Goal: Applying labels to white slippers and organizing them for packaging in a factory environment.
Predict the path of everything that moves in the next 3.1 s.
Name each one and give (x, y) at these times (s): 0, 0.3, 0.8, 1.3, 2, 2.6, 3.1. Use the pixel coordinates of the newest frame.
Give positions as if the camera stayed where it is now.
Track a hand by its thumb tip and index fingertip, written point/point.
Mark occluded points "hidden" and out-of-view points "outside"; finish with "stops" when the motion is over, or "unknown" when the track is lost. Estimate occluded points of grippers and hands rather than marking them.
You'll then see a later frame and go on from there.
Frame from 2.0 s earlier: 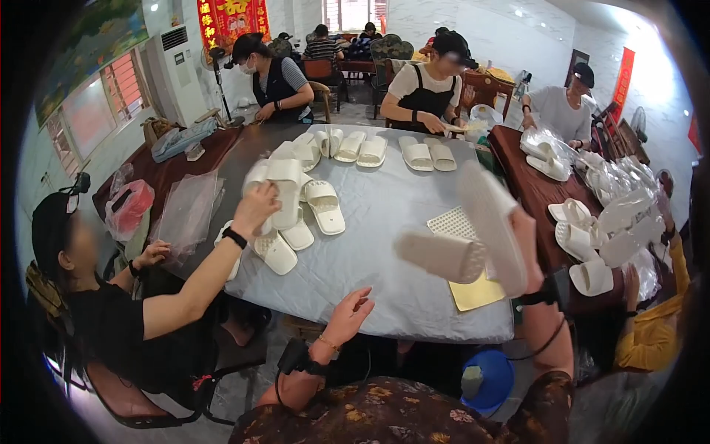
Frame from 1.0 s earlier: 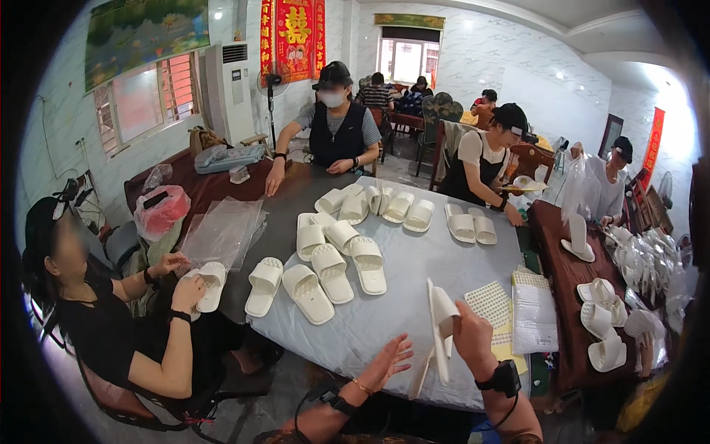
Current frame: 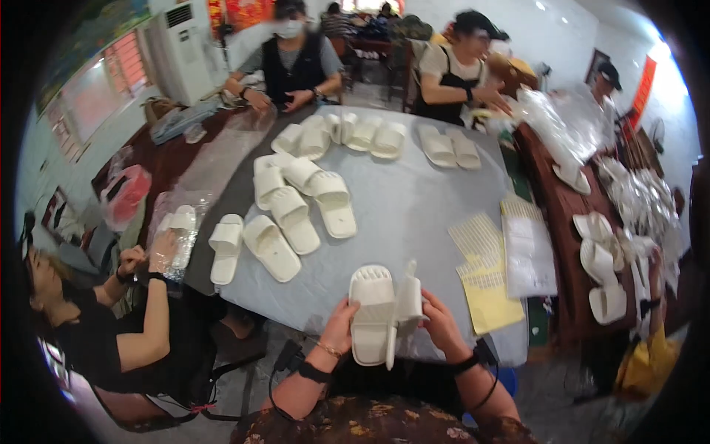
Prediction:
white quilted slipper: (372, 313) (378, 306) (375, 295) (389, 282) (380, 277) stops
white quilted slipper: (404, 311) (420, 312) (430, 298) (432, 286) (419, 273) (420, 279) (420, 279)
left hand: (359, 303)/(364, 296) (374, 292)/(381, 286) (372, 295)/(359, 277) (403, 321)/(408, 302) (416, 322)/(424, 305) stops
right hand: (422, 304)/(418, 291) (428, 300)/(429, 276) (435, 284)/(442, 274) (427, 313)/(448, 286) (423, 318)/(431, 294) (483, 284)/(483, 279) (486, 267)/(485, 265)

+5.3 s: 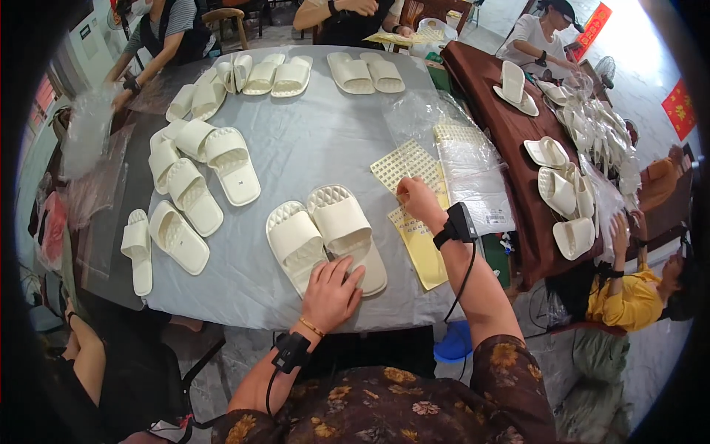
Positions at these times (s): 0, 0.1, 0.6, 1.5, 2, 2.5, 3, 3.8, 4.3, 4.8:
white quilted slipper: (297, 245) (297, 245) (297, 245) (297, 245) (297, 245) (297, 245) (296, 245) (261, 242) (171, 143) (171, 143)
white quilted slipper: (347, 236) (347, 236) (347, 236) (347, 236) (347, 236) (347, 236) (348, 236) (308, 236) (204, 142) (204, 142)
small thin label pick: hidden hidden hidden (402, 200) (367, 264) (371, 254) hidden hidden hidden hidden
left hand: (358, 291)/(361, 270) (357, 291)/(360, 269) (358, 290)/(361, 269) (358, 289)/(358, 269) (359, 289)/(356, 272) (360, 289)/(356, 271) (356, 285)/(352, 270) (317, 239)/(290, 235) (236, 236)/(223, 217) (275, 283)/(263, 267)
right hand: (404, 194)/(400, 192) (403, 194)/(399, 192) (402, 194)/(399, 192) (393, 205)/(396, 200) (369, 264)/(368, 263) (367, 260)/(372, 251) (383, 245)/(389, 238) (402, 263)/(403, 253) (438, 244)/(439, 235) (572, 225)/(589, 220)

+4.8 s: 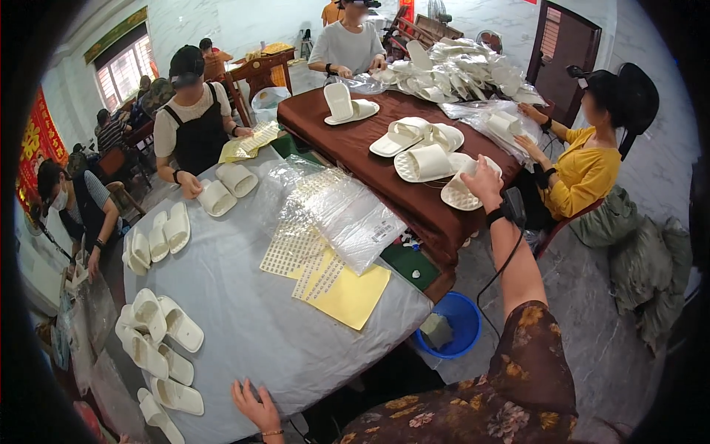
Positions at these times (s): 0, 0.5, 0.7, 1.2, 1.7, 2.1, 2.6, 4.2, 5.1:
white quilted slipper: (469, 186) (429, 196) (415, 208) (264, 367) (250, 366) (240, 358) stops
white quilted slipper: (428, 164) (411, 167) (400, 170) (258, 331) (272, 337) (266, 330) stops
small thin label pick: hidden hidden hidden hidden hidden (313, 347) (314, 347) (290, 330) (294, 327)
left hand: (260, 391)/(245, 384) (267, 388)/(250, 381) (272, 388)/(253, 381) (272, 376)/(243, 366) (295, 377)/(260, 361) (306, 363)/(288, 347) (311, 362)/(292, 346) (312, 361)/(293, 345) (311, 357)/(287, 339)
right hand: (464, 173)/(477, 154) (440, 170)/(435, 169) (427, 175)/(417, 174) (287, 355)/(274, 334) (327, 356)/(315, 333) (318, 351)/(310, 343) (317, 349)/(313, 343) (295, 326)/(299, 324) (297, 317)/(301, 315)

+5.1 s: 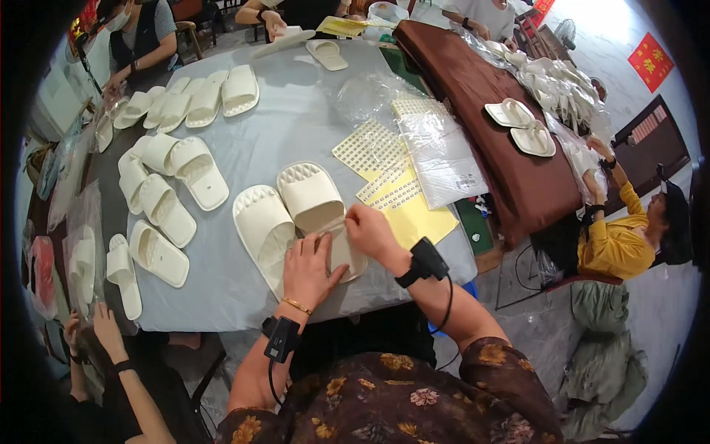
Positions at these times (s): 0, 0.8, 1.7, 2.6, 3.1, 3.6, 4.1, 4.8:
small thin label pick: (337, 226) (391, 180) (400, 202) (396, 203) (398, 204) hidden hidden hidden
left hand: (342, 267)/(328, 236) (343, 264)/(328, 233) (343, 266)/(328, 233) (344, 265)/(330, 233) (345, 263)/(331, 230) (361, 260)/(343, 228) (356, 256)/(336, 225) (344, 263)/(328, 233)
right hand: (348, 218)/(351, 218) (399, 177)/(397, 174) (405, 202)/(403, 201) (397, 205)/(398, 204) (398, 204)/(399, 202) (419, 202)/(418, 199) (410, 198)/(409, 194) (399, 206)/(398, 203)

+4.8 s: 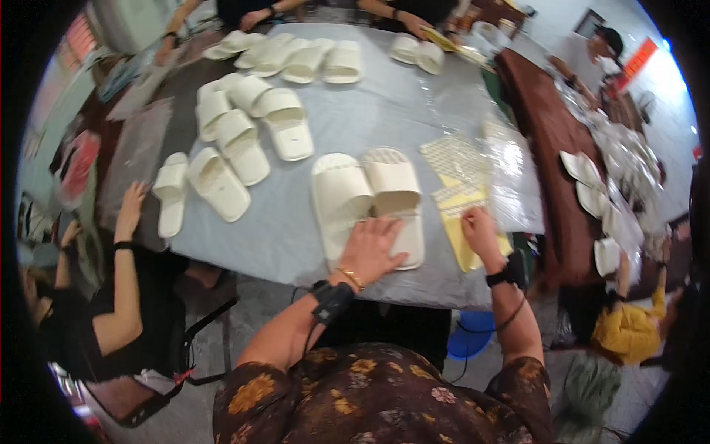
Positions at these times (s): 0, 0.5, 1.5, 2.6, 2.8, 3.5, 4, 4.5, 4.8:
white quilted slipper: (341, 205) (341, 205) (341, 205) (356, 200) (349, 160) (227, 166) stops
white quilted slipper: (395, 202) (395, 202) (395, 202) (407, 206) (392, 181) (272, 185) stops
small thin label pick: hidden (462, 212) (412, 215) hidden hidden hidden hidden hidden hidden
left hand: (403, 255)/(400, 222) (407, 257)/(404, 226) (404, 256)/(401, 230) (407, 214)/(380, 193) (384, 184)/(355, 181) (320, 235)/(313, 214) (332, 249)/(323, 228) (345, 250)/(336, 230) (346, 252)/(336, 231)
right hand: (466, 222)/(466, 219) (461, 212)/(461, 212) (411, 218)/(416, 213) (433, 246)/(434, 242) (427, 242)/(428, 237) (564, 216)/(578, 211) (564, 189)/(573, 171) (569, 194)/(572, 193) (569, 204)/(572, 197)

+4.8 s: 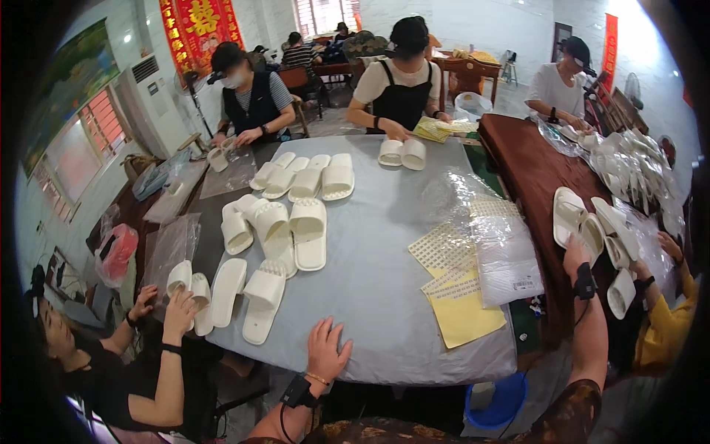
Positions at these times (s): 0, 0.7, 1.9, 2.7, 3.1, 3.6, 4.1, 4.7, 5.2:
white slipper with ribbed strap: (568, 215) (563, 219) (346, 194) (333, 308) stops
white slipper with ribbed strap: (591, 238) (587, 238) (378, 246) (379, 301) stops
left hand: (347, 345)/(337, 328) (352, 342)/(342, 326) (335, 335)/(325, 316) (360, 360)/(344, 331) (379, 346)/(376, 326) (387, 342)/(383, 324) stops
right hand: (568, 246)/(570, 238) (576, 258)/(578, 244) (425, 257)/(417, 243) (386, 358)/(399, 323) (390, 324)/(388, 314) (393, 321)/(393, 317) (394, 326)/(395, 319) (393, 324)/(393, 320) (399, 318)/(400, 315)

